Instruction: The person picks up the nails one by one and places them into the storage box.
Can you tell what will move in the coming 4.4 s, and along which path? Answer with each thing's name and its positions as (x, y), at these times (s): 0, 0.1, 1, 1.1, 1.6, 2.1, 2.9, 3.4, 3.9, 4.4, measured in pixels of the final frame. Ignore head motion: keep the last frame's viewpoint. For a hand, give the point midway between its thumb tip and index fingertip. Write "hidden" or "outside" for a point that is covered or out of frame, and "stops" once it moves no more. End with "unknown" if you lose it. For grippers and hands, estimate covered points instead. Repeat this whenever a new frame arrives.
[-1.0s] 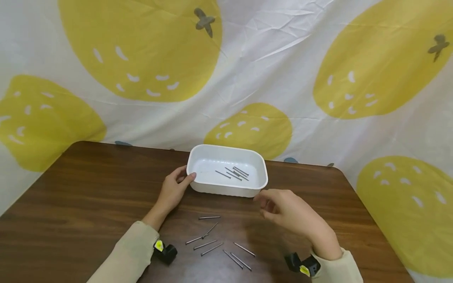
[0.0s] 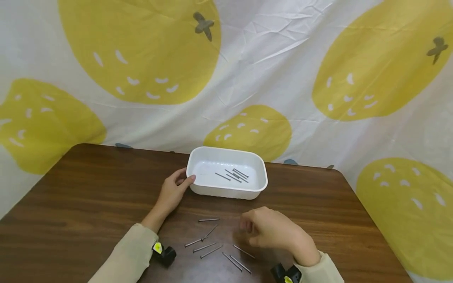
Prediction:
steel nail: (244, 252) (244, 252) (241, 246) (241, 245) (239, 242) (241, 232) (237, 185) (234, 174) (230, 172) (226, 173)
right hand: (250, 230) (250, 232) (249, 240) (248, 240) (247, 238) (247, 228) (243, 185) (234, 172) (230, 169) (226, 169)

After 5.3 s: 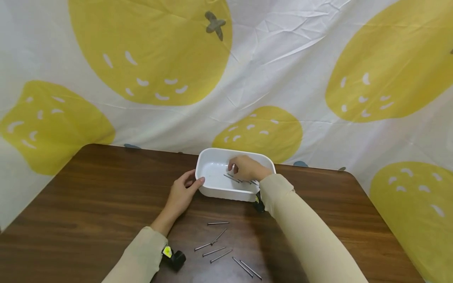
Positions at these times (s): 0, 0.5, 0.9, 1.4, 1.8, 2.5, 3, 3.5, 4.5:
steel nail: (251, 269) (251, 269) (251, 269) (251, 269) (251, 269) (251, 269) (252, 268) (246, 256) hidden
steel nail: (243, 267) (243, 267) (243, 267) (243, 267) (243, 267) (243, 267) (243, 267) (242, 255) (243, 248)
right hand: (234, 171) (243, 171) (256, 186) (259, 211) (254, 231) (254, 250) (250, 254) (253, 252) (252, 245)

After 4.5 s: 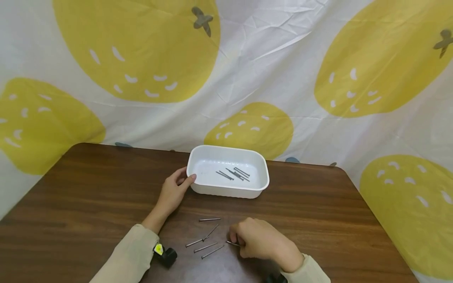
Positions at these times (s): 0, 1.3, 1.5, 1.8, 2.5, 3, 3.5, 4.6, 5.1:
steel nail: hidden (238, 207) (237, 196) (238, 183) (233, 174) (229, 174) (228, 174) hidden hidden
right hand: (243, 240) (242, 204) (241, 194) (239, 180) (232, 170) (230, 170) (229, 170) (243, 201) (242, 222)

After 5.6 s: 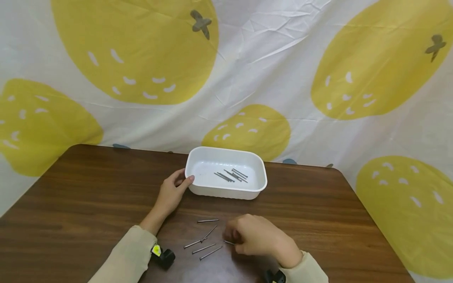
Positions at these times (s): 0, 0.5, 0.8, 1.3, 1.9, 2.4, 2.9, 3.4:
steel nail: (233, 244) (230, 241) (230, 240) (234, 224) (238, 189) (234, 175) (230, 174) (230, 174)
right hand: (237, 237) (237, 235) (236, 235) (241, 221) (240, 189) (235, 173) (231, 171) (231, 170)

